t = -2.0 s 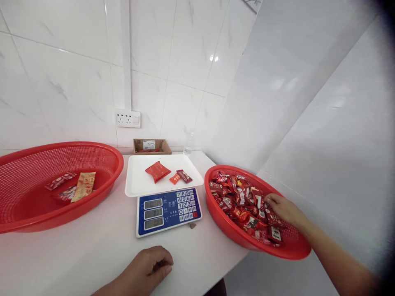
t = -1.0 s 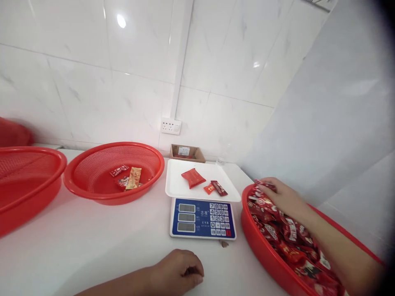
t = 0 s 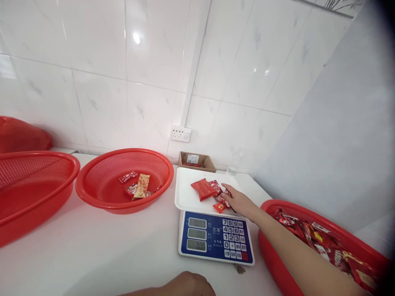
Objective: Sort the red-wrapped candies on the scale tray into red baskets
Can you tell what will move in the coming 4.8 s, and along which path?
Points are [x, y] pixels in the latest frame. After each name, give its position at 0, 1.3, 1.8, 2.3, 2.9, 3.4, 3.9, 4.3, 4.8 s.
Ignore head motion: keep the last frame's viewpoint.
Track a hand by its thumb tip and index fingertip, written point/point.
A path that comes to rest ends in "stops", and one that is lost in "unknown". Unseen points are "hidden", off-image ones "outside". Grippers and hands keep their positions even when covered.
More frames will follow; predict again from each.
red candy with white print: hidden hidden hidden hidden hidden hidden hidden [298, 237] [215, 187]
right hand: [223, 192]/[222, 184] [172, 293]/[157, 273] outside/[164, 282] outside/[163, 282] outside/[163, 280] outside/[163, 277] outside/[166, 284] outside outside/[163, 272]

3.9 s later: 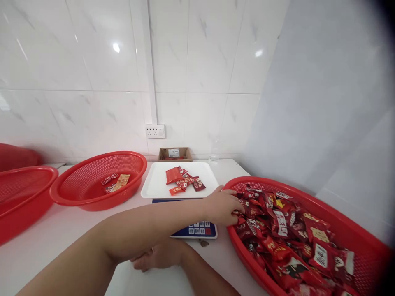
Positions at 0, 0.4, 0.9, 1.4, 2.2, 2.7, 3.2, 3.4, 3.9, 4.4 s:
dark red candy packet: [198, 184] [198, 184] [198, 184] [198, 184] [198, 184] [198, 184] [185, 187] [179, 186] stops
red candy with white print: hidden [246, 206] [175, 174] [166, 191] hidden hidden hidden hidden hidden hidden
left hand: [237, 219]/[245, 218] [244, 221]/[246, 222] [174, 173]/[177, 171] [163, 193]/[167, 190] [195, 194]/[193, 175] [196, 190]/[194, 175] [197, 195]/[196, 185] [191, 191]/[191, 175] [189, 192]/[188, 174] [191, 188]/[188, 171]
right hand: [131, 273]/[126, 261] [134, 272]/[128, 271] [130, 276]/[126, 252] [128, 276]/[126, 253] [129, 273]/[128, 252] stops

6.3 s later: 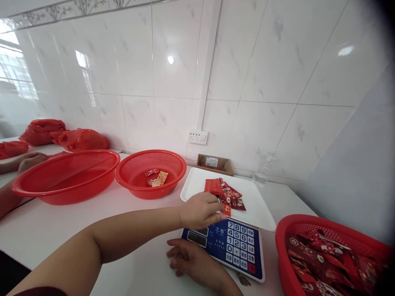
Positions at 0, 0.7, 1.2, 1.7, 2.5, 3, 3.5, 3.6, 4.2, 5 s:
red plastic basket: [151, 173] [152, 172] [116, 227] [50, 202] stops
red plastic basket: [68, 176] [68, 176] [68, 176] [79, 163] [140, 165] [157, 168] [162, 170] stops
red candy with white print: hidden [212, 200] [212, 200] [212, 200] [212, 200] [212, 200] [212, 200] [212, 200] [215, 195] [185, 178]
left hand: [227, 220]/[223, 212] [171, 194]/[172, 179] [116, 182]/[108, 166] [119, 166]/[109, 163] [130, 170]/[124, 175] [144, 176]/[146, 174] [182, 190]/[180, 178] [194, 197]/[192, 181] [222, 203]/[223, 186] [206, 183]/[211, 182]

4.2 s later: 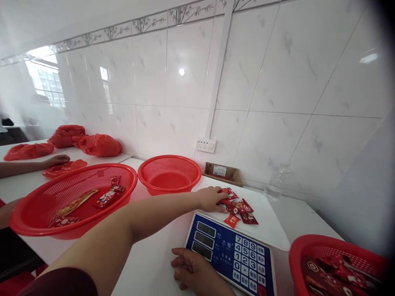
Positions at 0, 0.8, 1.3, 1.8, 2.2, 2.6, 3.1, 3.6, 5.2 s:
large plain red candy packet: [223, 197] [215, 189] [172, 179] [166, 185] stops
red and white patterned candies: [236, 203] [236, 203] [236, 203] [245, 208] [235, 199] [196, 170] [176, 182] stops
red candy with white print: [222, 206] [190, 184] [176, 175] hidden hidden hidden [156, 171] stops
left hand: [230, 214]/[231, 196] [213, 192]/[218, 191] [183, 166]/[180, 159] [260, 225]/[254, 201] [242, 207]/[235, 198] [200, 173]/[198, 168] [251, 224]/[248, 201] [260, 225]/[246, 214] outside

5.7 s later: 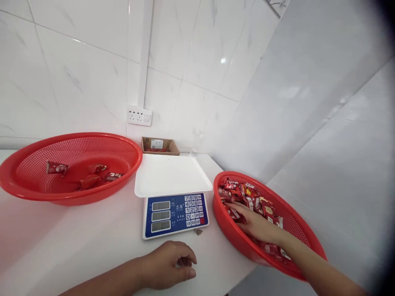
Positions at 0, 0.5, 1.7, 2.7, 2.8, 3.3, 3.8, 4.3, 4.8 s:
narrow red candy bar: [235, 213] [240, 208] [198, 182] stops
right hand: [234, 222]/[226, 204] [240, 207]/[236, 206] [228, 187]/[227, 174] unknown

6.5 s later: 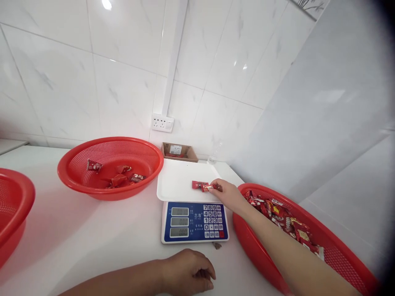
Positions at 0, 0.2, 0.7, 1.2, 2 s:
right hand: [210, 188]/[209, 188] [213, 187]/[210, 183] [255, 205]/[253, 193] [254, 219]/[252, 197] [249, 211]/[248, 197]

